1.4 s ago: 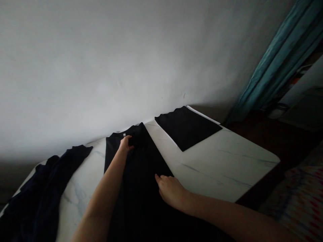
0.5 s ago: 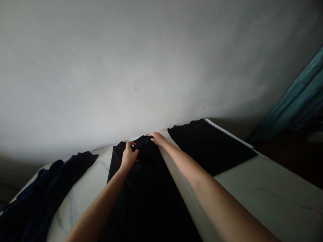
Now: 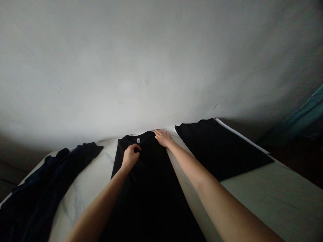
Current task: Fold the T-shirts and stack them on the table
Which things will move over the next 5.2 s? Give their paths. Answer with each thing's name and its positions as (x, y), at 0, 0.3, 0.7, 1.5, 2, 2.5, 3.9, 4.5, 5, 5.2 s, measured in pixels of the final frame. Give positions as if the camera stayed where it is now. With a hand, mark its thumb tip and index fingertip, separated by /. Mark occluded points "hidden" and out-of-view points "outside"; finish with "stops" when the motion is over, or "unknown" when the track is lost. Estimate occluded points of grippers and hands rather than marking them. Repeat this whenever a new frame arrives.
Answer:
black T-shirt with white neck label: (147, 188) (149, 196) (149, 221) (149, 221) (150, 225) (146, 209) (145, 216) (147, 187) (148, 198) (148, 204)
left hand: (136, 154)/(140, 151) (144, 148)/(148, 143) (156, 151)/(160, 145) (169, 211)/(173, 210) (160, 180)/(162, 176) (144, 150)/(140, 148) (139, 154)/(140, 153) (134, 154)/(132, 153) (142, 158)/(142, 154) (148, 171)/(148, 165)
right hand: (155, 137)/(154, 132) (156, 141)/(154, 133) (166, 181)/(159, 166) (177, 185)/(169, 170) (176, 183)/(168, 170) (158, 197)/(155, 175) (159, 157)/(155, 154) (157, 133)/(155, 134) unknown

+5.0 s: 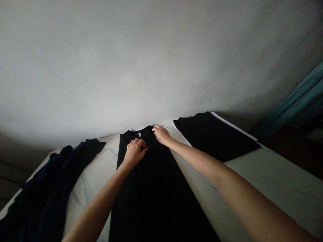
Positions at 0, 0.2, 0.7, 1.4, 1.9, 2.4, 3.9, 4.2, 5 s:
black T-shirt with white neck label: (151, 186) (152, 193) (154, 208) (156, 211) (158, 213) (155, 204) (150, 195) (151, 195) (149, 185)
left hand: (145, 150)/(144, 147) (150, 161)/(151, 156) (150, 158)/(146, 153) (149, 159)/(141, 152) (148, 165)/(151, 159) (138, 148)/(138, 146) (133, 150)/(135, 145) (130, 149)/(135, 144) (129, 151)/(134, 148)

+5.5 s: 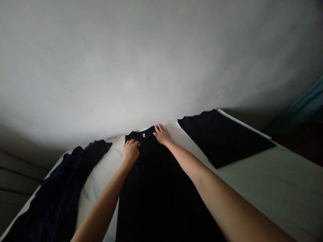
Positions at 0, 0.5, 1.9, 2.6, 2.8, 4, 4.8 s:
black T-shirt with white neck label: (154, 186) (159, 192) (164, 228) (160, 219) stops
left hand: (136, 148)/(142, 145) (161, 149)/(161, 140) (203, 201)/(201, 178) (182, 175)/(185, 160) (178, 167)/(176, 153) (143, 182)/(140, 167) (135, 159)/(133, 151)
right hand: (154, 133)/(155, 127) (158, 154)/(159, 142) outside outside/(187, 220) outside (137, 188)/(134, 170) (153, 152)/(154, 142)

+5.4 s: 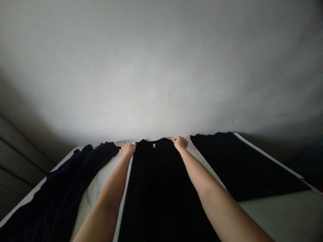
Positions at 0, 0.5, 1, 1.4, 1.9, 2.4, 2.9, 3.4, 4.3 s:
black T-shirt with white neck label: (160, 190) (159, 188) (155, 187) (154, 188) (158, 187) (161, 197) stops
left hand: (135, 144)/(132, 147) (136, 144)/(134, 146) (136, 144)/(133, 147) (136, 145)/(133, 147) (139, 146)/(141, 146) (142, 149)/(141, 143) (152, 155)/(151, 146) (150, 177)/(146, 164) outside
right hand: (173, 139)/(176, 140) (172, 138)/(174, 139) (142, 145)/(144, 145) (143, 144)/(145, 146) (143, 148)/(141, 146) (146, 150)/(148, 142) (162, 148)/(165, 141) (170, 176)/(173, 165) outside

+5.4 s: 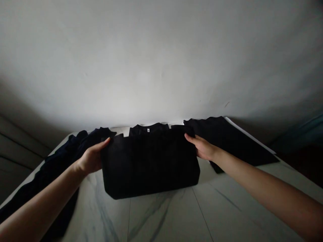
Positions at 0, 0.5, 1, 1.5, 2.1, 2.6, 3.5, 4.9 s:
black T-shirt with white neck label: (150, 161) (150, 152) (151, 152) (150, 151) (150, 150) stops
left hand: (111, 139)/(122, 147) (133, 121)/(134, 127) (132, 127)/(128, 125) (130, 127)/(129, 126) (132, 126)/(130, 125) (134, 126)/(130, 125) (137, 129)/(137, 125) (137, 164)/(133, 152)
right hand: (182, 135)/(175, 140) (164, 122)/(162, 125) (167, 123)/(169, 122) (167, 123)/(166, 124) (161, 123)/(164, 121) (163, 122)/(165, 122) (158, 127)/(160, 122) (171, 155)/(172, 146)

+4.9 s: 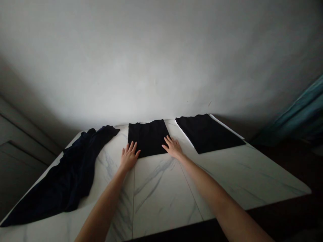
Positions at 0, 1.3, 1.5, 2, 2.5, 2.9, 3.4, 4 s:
left hand: (138, 151)/(135, 143) (127, 155)/(128, 157) (127, 156)/(128, 157) (128, 156)/(127, 158) (128, 156)/(127, 158) (127, 156)/(126, 159) (128, 155)/(126, 158) (151, 150)/(151, 142)
right hand: (165, 144)/(166, 138) (174, 146)/(174, 149) (175, 150)/(176, 152) (175, 151)/(175, 152) (175, 150)/(176, 153) (176, 151)/(176, 153) (174, 149)/(176, 152) (153, 148)/(154, 140)

